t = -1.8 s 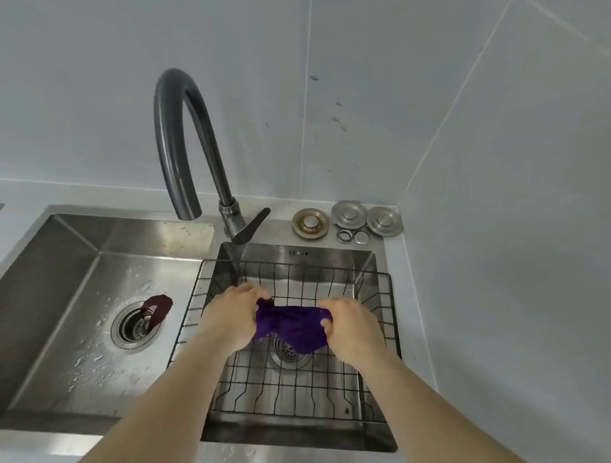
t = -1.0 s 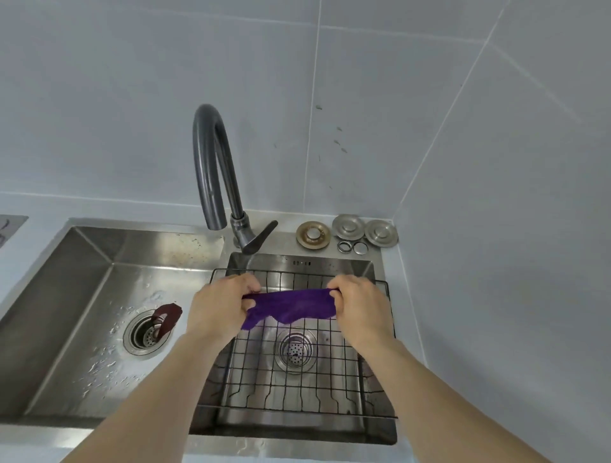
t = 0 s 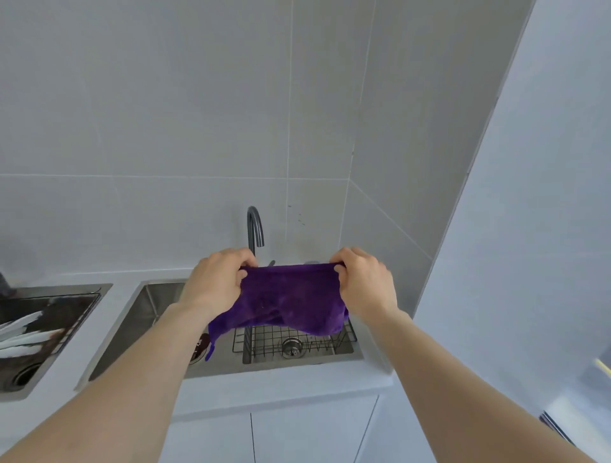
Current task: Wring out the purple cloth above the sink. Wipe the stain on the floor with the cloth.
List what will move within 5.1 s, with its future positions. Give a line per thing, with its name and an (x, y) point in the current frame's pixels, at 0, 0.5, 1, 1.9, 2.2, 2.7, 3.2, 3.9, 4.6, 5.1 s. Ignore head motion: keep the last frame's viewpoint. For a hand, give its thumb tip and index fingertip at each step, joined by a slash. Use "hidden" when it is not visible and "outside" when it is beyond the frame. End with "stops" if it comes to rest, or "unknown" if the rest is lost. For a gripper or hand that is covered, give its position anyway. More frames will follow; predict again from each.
purple cloth: (288, 298) (314, 374) outside outside outside outside outside outside outside outside
left hand: (241, 269)/(256, 267) (260, 346)/(276, 343) outside outside outside outside outside outside outside outside
right hand: (343, 263)/(334, 264) (387, 333)/(374, 332) outside outside outside outside outside outside outside outside

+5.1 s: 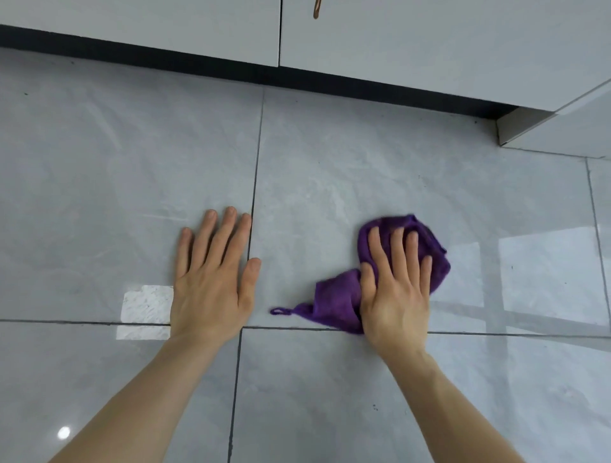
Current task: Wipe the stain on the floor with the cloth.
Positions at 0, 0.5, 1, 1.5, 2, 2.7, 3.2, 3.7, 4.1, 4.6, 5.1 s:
purple cloth: (377, 275) (326, 329) (408, 331) (309, 286) (424, 277) (299, 277) (318, 328) (323, 340) (313, 365) (230, 408) (219, 359)
left hand: (249, 255)/(238, 217) (252, 259)/(238, 218) (252, 258)/(237, 218) (254, 258)/(238, 216) (248, 257)/(233, 215) (259, 263)/(239, 217) (263, 266)/(243, 218) (331, 384)/(335, 297) (281, 399)/(295, 359) (152, 346)/(134, 299) (158, 341)/(134, 297)
right hand: (370, 265)/(377, 235) (276, 345)/(314, 290) (382, 333)/(395, 300) (265, 293)/(285, 259) (398, 275)/(411, 250) (261, 294)/(276, 259) (284, 350)/(295, 300) (298, 370)/(323, 303) (313, 390)/(305, 358) (218, 449)/(208, 410) (186, 395)/(183, 354)

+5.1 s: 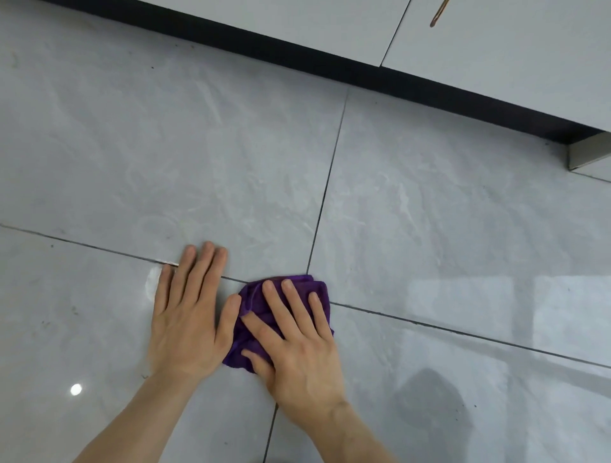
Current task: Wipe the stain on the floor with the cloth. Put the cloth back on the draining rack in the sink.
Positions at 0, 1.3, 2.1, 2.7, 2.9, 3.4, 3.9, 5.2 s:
purple cloth: (280, 320) (433, 309) (411, 399) hidden hidden hidden hidden hidden
left hand: (230, 293)/(214, 251) (413, 318)/(449, 276) (396, 410)/(410, 375) unknown
right hand: (249, 344)/(249, 309) (408, 348)/(442, 288) (436, 418)/(414, 376) unknown

